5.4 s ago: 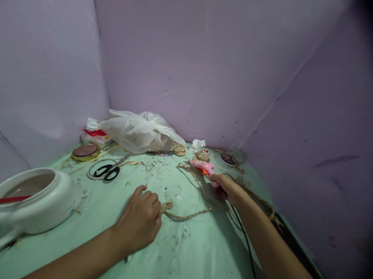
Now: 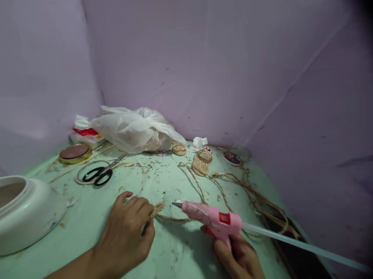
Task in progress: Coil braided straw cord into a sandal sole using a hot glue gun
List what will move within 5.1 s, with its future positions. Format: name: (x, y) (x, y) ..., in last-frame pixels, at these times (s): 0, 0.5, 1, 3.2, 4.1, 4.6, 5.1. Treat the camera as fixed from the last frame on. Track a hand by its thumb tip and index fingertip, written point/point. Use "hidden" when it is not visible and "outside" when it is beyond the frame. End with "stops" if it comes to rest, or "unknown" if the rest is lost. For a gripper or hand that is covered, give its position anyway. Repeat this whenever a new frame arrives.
pink hot glue gun: hidden (212, 223) (212, 229) (223, 206) (221, 219) stops
coiled braided straw sole: (156, 209) hidden hidden (148, 224) stops
left hand: (149, 218)/(157, 217) (212, 185)/(215, 191) (289, 246)/(275, 232) (239, 239)/(237, 229) (224, 247)/(233, 266) (223, 244)/(229, 267) (219, 243)/(231, 253)

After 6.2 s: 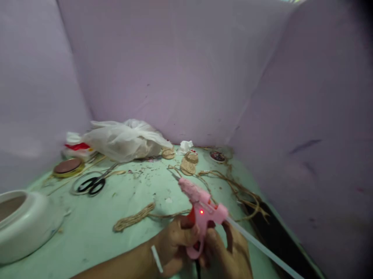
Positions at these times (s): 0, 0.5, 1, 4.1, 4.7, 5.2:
pink hot glue gun: (202, 206) (209, 203) (192, 216) (197, 218) (196, 214) (196, 213)
coiled braided straw sole: (133, 218) (133, 218) (144, 213) (145, 209) stops
left hand: (199, 232)/(207, 246) (159, 233)/(160, 237) (143, 216)/(146, 217) (141, 214)/(146, 215) stops
right hand: (207, 228)/(201, 230) (208, 218)/(197, 224) (194, 231)/(189, 226) (196, 239)/(195, 224) (197, 228)/(194, 216) (197, 227)/(193, 224)

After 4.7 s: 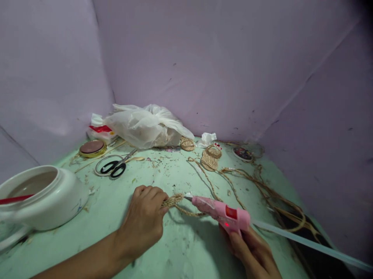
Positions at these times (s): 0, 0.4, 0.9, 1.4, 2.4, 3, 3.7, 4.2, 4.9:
pink hot glue gun: (225, 215) (225, 214) (237, 195) (208, 189) (199, 189) stops
coiled braided straw sole: (170, 201) (171, 202) (153, 179) (149, 160) (169, 200) (172, 205) (172, 210) (175, 213) (177, 223)
left hand: (164, 204)/(169, 205) (163, 205)/(169, 204) (150, 183)/(152, 182) (148, 167)/(148, 165) (157, 203)/(167, 202) (157, 208)/(169, 207) (154, 211)/(167, 213) (152, 217)/(172, 212) (164, 221)/(169, 224)
right hand: (228, 232)/(221, 216) (229, 231)/(220, 224) (244, 204)/(239, 221) (210, 186)/(209, 205) (189, 212)/(188, 220) (192, 206)/(191, 213) (194, 210)/(191, 215) (193, 205)/(188, 211) (198, 221)/(193, 226)

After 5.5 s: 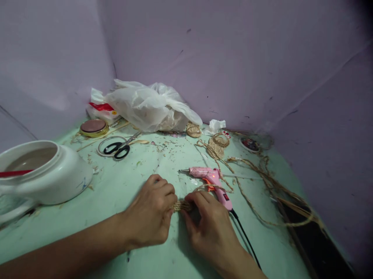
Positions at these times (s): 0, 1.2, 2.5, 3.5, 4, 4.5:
coiled braided straw sole: (181, 206) (171, 204) (170, 207) (183, 209) (199, 205) (194, 199)
left hand: (171, 210)/(174, 212) (165, 206)/(170, 205) (163, 205)/(166, 212) (176, 212)/(177, 211) (179, 209)/(195, 204) unknown
right hand: (187, 211)/(185, 208) (182, 212)/(176, 205) (180, 209)/(173, 209) (231, 204)/(230, 205) (201, 212)/(199, 203) (203, 218)/(201, 202)

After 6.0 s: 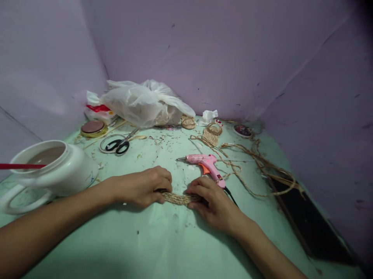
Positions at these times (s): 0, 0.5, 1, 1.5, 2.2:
left hand: (165, 201)/(170, 200) (163, 200)/(163, 207) (178, 204)/(179, 208) unknown
right hand: (189, 203)/(183, 195) (188, 204)/(184, 199) (192, 200)/(187, 198) (193, 202)/(188, 200) (193, 202)/(189, 201)

